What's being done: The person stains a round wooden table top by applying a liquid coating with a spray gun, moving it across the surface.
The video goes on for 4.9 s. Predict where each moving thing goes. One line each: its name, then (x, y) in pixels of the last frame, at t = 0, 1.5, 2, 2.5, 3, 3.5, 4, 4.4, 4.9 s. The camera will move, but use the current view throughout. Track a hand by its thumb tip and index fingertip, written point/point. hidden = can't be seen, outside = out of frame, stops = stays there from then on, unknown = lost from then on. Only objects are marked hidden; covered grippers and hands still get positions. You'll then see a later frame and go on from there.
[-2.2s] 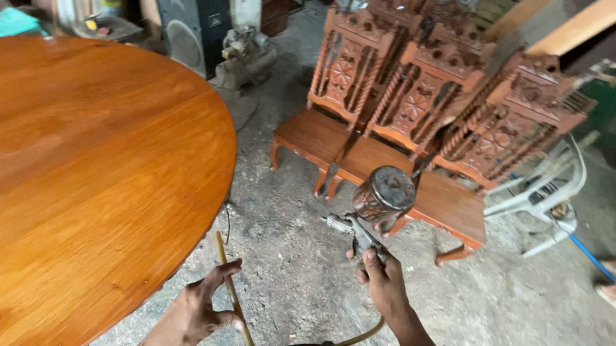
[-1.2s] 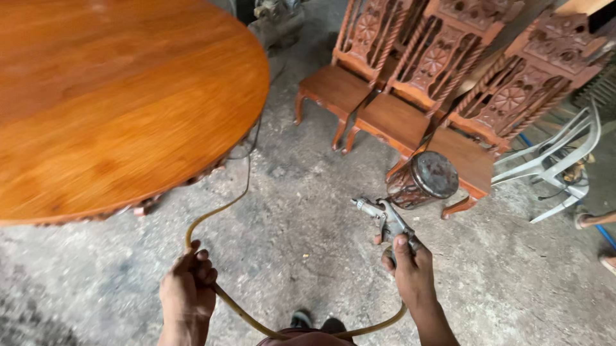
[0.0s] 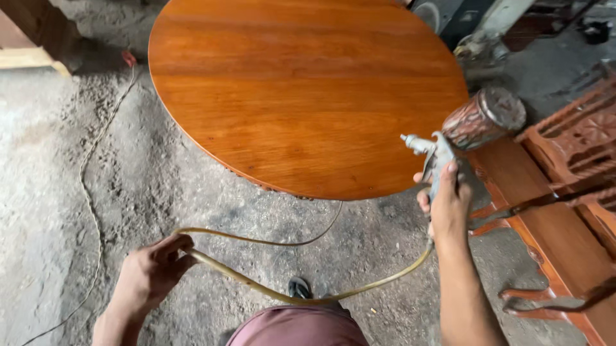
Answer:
metal spray gun with paint cup: (445, 149) (195, 31) (256, 33) (322, 32) (235, 36) (193, 43) (288, 40) (343, 47) (404, 49)
yellow air hose: (207, 259) (105, 82) (163, 65) (209, 67) (143, 81) (138, 72) (233, 73) (309, 76) (368, 84)
left hand: (195, 262)/(189, 246) (45, 80)/(41, 85) (120, 63)/(117, 69) (169, 69)/(164, 79) (88, 82)/(84, 91) (86, 69)/(82, 76) (199, 73)/(193, 80) (277, 69)/(270, 82) (338, 76)/(332, 86)
right hand: (454, 163)/(430, 165) (198, 32)/(206, 56) (256, 33)/(263, 52) (312, 29)/(315, 45) (236, 37)/(242, 57) (191, 45)/(207, 67) (287, 40)/(293, 60) (341, 48)/(342, 68) (402, 50)/(402, 65)

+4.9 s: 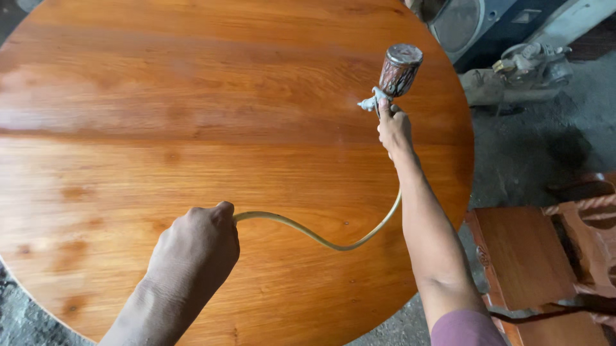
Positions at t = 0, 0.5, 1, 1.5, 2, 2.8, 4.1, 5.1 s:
metal spray gun with paint cup: (386, 96) (442, 102) (499, 102) (373, 100) (202, 93) (110, 119) (424, 126) (468, 109)
yellow air hose: (284, 220) (334, 196) (357, 184) (237, 201) (19, 276) outside (334, 225) (359, 199)
left hand: (225, 219)/(219, 231) (283, 192)/(274, 201) (306, 186)/(295, 192) (182, 215)/(169, 228) outside outside (290, 219)/(278, 229) (307, 207)/(297, 210)
right hand: (383, 98)/(382, 119) (438, 104)/(430, 123) (482, 101)/(478, 116) (374, 100)/(371, 124) (200, 95)/(212, 122) (108, 122)/(135, 146) (422, 131)/(416, 150) (464, 110)/(457, 138)

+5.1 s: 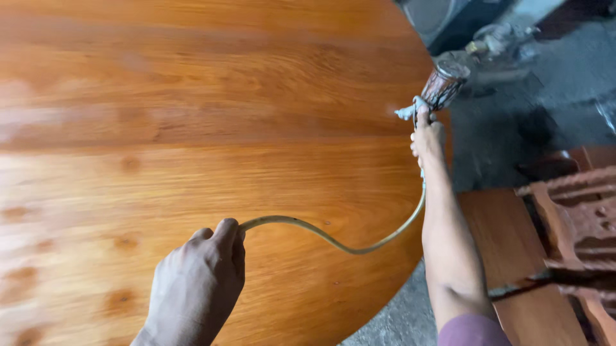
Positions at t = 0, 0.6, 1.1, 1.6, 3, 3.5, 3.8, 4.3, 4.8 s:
metal spray gun with paint cup: (426, 105) (211, 105) outside (39, 168) (379, 148) (501, 180) (505, 319) outside outside
yellow air hose: (298, 223) (1, 328) outside outside (290, 282) (358, 309) outside outside outside
left hand: (240, 238)/(230, 242) outside outside outside (244, 284)/(230, 294) (303, 321)/(296, 320) outside/(286, 336) outside outside
right hand: (423, 106)/(417, 135) (209, 104)/(219, 126) outside/(1, 187) (35, 174)/(74, 191) (377, 153)/(375, 171) (499, 193)/(475, 194) outside/(480, 331) outside outside

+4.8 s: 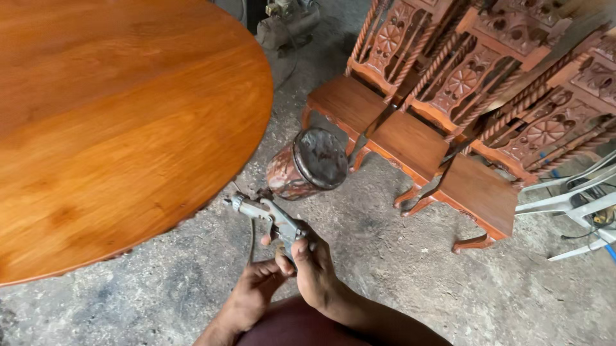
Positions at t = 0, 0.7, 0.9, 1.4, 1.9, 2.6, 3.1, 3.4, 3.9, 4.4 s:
metal spray gun with paint cup: (281, 210) (344, 203) (358, 193) (322, 200) (276, 203) (223, 210) (225, 214) (225, 217) (206, 223) (241, 221)
yellow air hose: (252, 245) (285, 238) (292, 233) (290, 238) (301, 298) (298, 254) (299, 249) stops
left hand: (288, 275)/(299, 277) (330, 270)/(338, 268) (333, 261)/(345, 257) (327, 263)/(330, 250) (298, 240)/(294, 259) (262, 238)/(257, 256) (261, 242)/(255, 259) (265, 243)/(259, 259) (249, 245)/(240, 262) (275, 248)/(269, 263)
right hand: (304, 241)/(272, 227) (338, 237)/(328, 230) (357, 229)/(340, 217) (328, 243)/(332, 218) (358, 247)/(362, 253) (507, 272)/(508, 270) (399, 233)/(398, 241) (474, 249)/(459, 257) (403, 244)/(404, 254) (353, 274)/(367, 283)

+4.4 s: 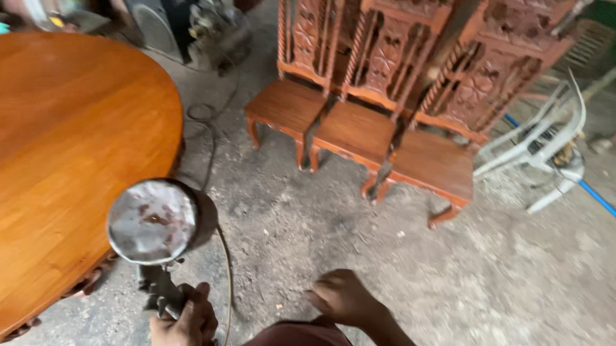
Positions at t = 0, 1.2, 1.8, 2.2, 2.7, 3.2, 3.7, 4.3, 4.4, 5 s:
metal spray gun with paint cup: (157, 264) (185, 250) (181, 248) (182, 245) (163, 269) (160, 296) (139, 316) (4, 332) outside (61, 288)
yellow air hose: (230, 279) (198, 272) (197, 271) (201, 270) (201, 285) outside outside outside outside outside
left hand: (203, 284)/(197, 303) (219, 290)/(219, 317) (214, 288)/(213, 313) (217, 287)/(217, 311) (194, 302)/(197, 327) (196, 333)/(198, 343) outside outside outside outside
right hand: (301, 292)/(318, 298) (311, 295)/(325, 294) (362, 245)/(377, 251) (310, 299)/(334, 313) (262, 318)/(270, 312) outside/(153, 302) outside outside outside (72, 320)/(54, 297)

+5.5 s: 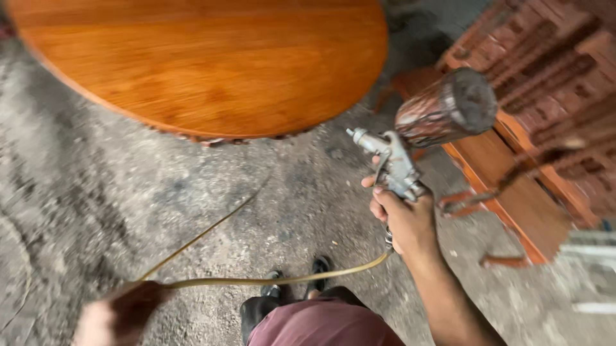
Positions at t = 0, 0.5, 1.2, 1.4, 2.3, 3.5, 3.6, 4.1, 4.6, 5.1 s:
metal spray gun with paint cup: (402, 156) (397, 226) (453, 272) (490, 298) (543, 281) (405, 223) (379, 225) (280, 226) (222, 183) (214, 117)
yellow air hose: (207, 282) (301, 219) (399, 266) (443, 286) (295, 207) (237, 329) (229, 331) outside (128, 337) (158, 243)
left hand: (166, 291)/(168, 290) (364, 264)/(357, 256) (470, 321)/(469, 289) (433, 282)/(432, 272) (250, 306)/(229, 296) (362, 311)/(367, 285) (349, 303)/(356, 279) (272, 284)/(275, 278) (225, 250)/(231, 242) (212, 190)/(224, 170)
right hand: (379, 192)/(378, 164) (398, 255)/(395, 231) (441, 306)/(448, 288) (473, 334)/(471, 317) (512, 300)/(508, 297) (373, 262)/(377, 223) (351, 261)/(354, 229) (262, 262)/(255, 253) (208, 223)/(200, 219) (204, 151)/(195, 148)

